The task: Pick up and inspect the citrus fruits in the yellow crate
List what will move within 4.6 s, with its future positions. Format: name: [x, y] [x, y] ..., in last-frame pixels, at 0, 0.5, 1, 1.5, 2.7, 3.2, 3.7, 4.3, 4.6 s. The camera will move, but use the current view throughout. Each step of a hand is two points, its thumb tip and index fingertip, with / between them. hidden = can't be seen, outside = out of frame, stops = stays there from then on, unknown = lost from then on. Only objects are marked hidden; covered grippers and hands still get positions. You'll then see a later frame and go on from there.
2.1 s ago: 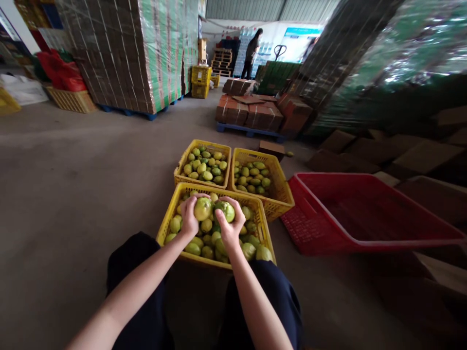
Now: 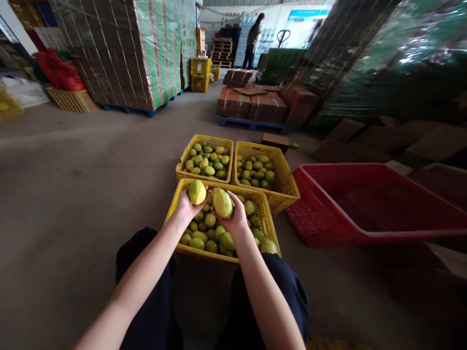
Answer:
yellow-green ridged citrus fruit: [196, 193] [200, 193] [201, 194] [206, 201] [206, 200] [206, 199] [204, 193] [200, 190] [198, 190]
left hand: [192, 187]/[201, 181] [195, 188]/[207, 187] [195, 175]/[205, 181] [204, 182]/[210, 193] [204, 183]/[211, 190] [203, 182]/[210, 189] [199, 187]/[206, 182] [194, 181]/[206, 178] [193, 179]/[201, 179]
right hand: [225, 190]/[220, 193] [227, 190]/[220, 192] [234, 185]/[221, 191] [233, 191]/[220, 197] stops

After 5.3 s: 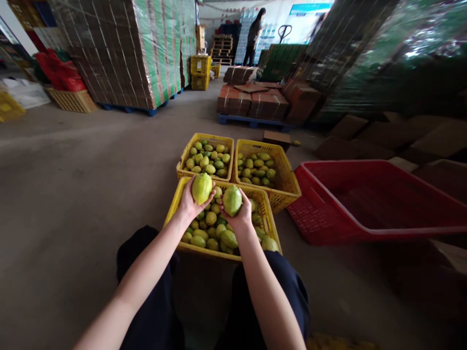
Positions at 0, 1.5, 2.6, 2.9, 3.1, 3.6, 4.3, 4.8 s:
yellow-green ridged citrus fruit: [201, 188] [211, 192] [212, 196] [213, 196] [213, 196] [211, 195] [204, 193] [203, 191]
left hand: [195, 177]/[208, 176] [205, 182]/[211, 171] [207, 183]/[211, 178] [207, 183]/[211, 179] [207, 183]/[211, 179] [203, 182]/[211, 175] [197, 183]/[203, 180] [202, 186]/[208, 176]
right hand: [236, 185]/[229, 191] [246, 189]/[242, 184] [246, 189]/[243, 187] [246, 189]/[242, 186] [245, 190]/[242, 187] [244, 189]/[239, 186] [247, 187]/[239, 187] [246, 192]/[239, 188]

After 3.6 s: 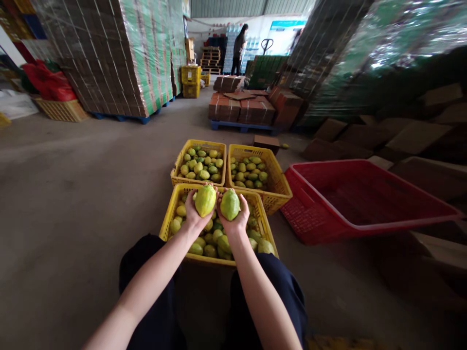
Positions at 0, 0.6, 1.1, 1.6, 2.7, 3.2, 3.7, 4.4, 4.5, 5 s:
yellow-green ridged citrus fruit: [205, 200] [199, 199] [197, 197] [203, 202] [209, 210] [209, 209] [209, 209] [199, 198] [200, 198] [202, 211]
green and yellow oval citrus fruit: [230, 204] [231, 205] [235, 205] [228, 207] [225, 212] [225, 212] [224, 211] [226, 209] [226, 208] [229, 215]
left hand: [197, 188]/[204, 180] [191, 190]/[197, 186] [196, 192]/[201, 182] [195, 187]/[204, 193] [216, 203]/[218, 204] [217, 203]/[219, 205] [215, 197]/[215, 201] [194, 184]/[204, 183] [196, 183]/[206, 181] [201, 187]/[207, 200]
right hand: [237, 194]/[232, 190] [240, 191]/[233, 192] [239, 196]/[233, 193] [237, 194]/[225, 199] [227, 204]/[219, 205] [227, 203]/[219, 204] [227, 199]/[220, 205] unknown

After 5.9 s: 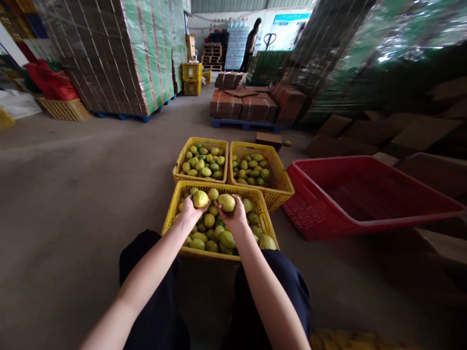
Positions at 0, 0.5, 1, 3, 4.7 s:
yellow-green ridged citrus fruit: [200, 199] [199, 200] [207, 200] [181, 199] hidden
green and yellow oval citrus fruit: [227, 202] [216, 202] [228, 201] [226, 238] [226, 238]
left hand: [195, 193]/[198, 188] [193, 192]/[196, 189] [203, 187]/[208, 180] [176, 192]/[183, 188] unknown
right hand: [230, 193]/[227, 195] [218, 193]/[228, 196] [233, 188]/[228, 183] [205, 204]/[208, 205] [226, 240]/[225, 230]

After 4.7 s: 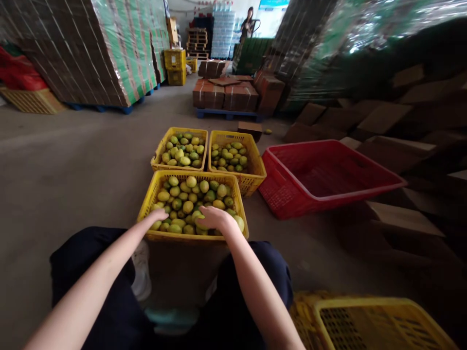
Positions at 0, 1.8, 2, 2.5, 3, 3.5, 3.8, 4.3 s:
yellowish citrus fruit: hidden [217, 178] [231, 175] [245, 178] [199, 185] [199, 188] [201, 183] [194, 180]
large bumpy pale green citrus fruit: hidden [222, 222] [222, 222] [219, 218] [187, 200] [171, 186] [179, 186] [173, 183]
right hand: [197, 220]/[199, 212] [220, 168]/[214, 174] [236, 166]/[222, 170] [254, 172]/[241, 174] [201, 177]/[196, 180] [197, 180]/[199, 184] [202, 171]/[197, 178] [196, 174]/[196, 174]

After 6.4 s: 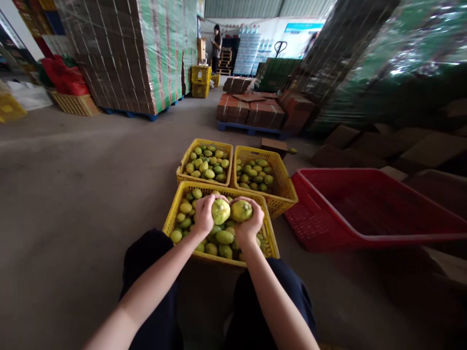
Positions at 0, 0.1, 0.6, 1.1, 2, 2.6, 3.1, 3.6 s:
yellowish citrus fruit: [242, 210] [237, 211] [236, 211] [239, 214] [240, 218] [237, 211] [233, 201] [230, 206]
large bumpy pale green citrus fruit: [220, 211] [220, 211] [219, 212] [219, 216] [219, 219] [204, 202] [202, 196] [203, 194]
left hand: [213, 193]/[224, 208] [213, 196]/[225, 206] [213, 195]/[225, 208] [217, 200]/[229, 212] [220, 201]/[230, 215] [195, 184]/[208, 191] [190, 186]/[206, 186] [193, 184]/[207, 184]
right hand: [250, 202]/[236, 202] [246, 205]/[234, 204] [244, 206]/[231, 204] [242, 206]/[231, 206] [245, 205]/[229, 211] [245, 196]/[235, 203] [238, 189]/[229, 194] [230, 193]/[226, 198]

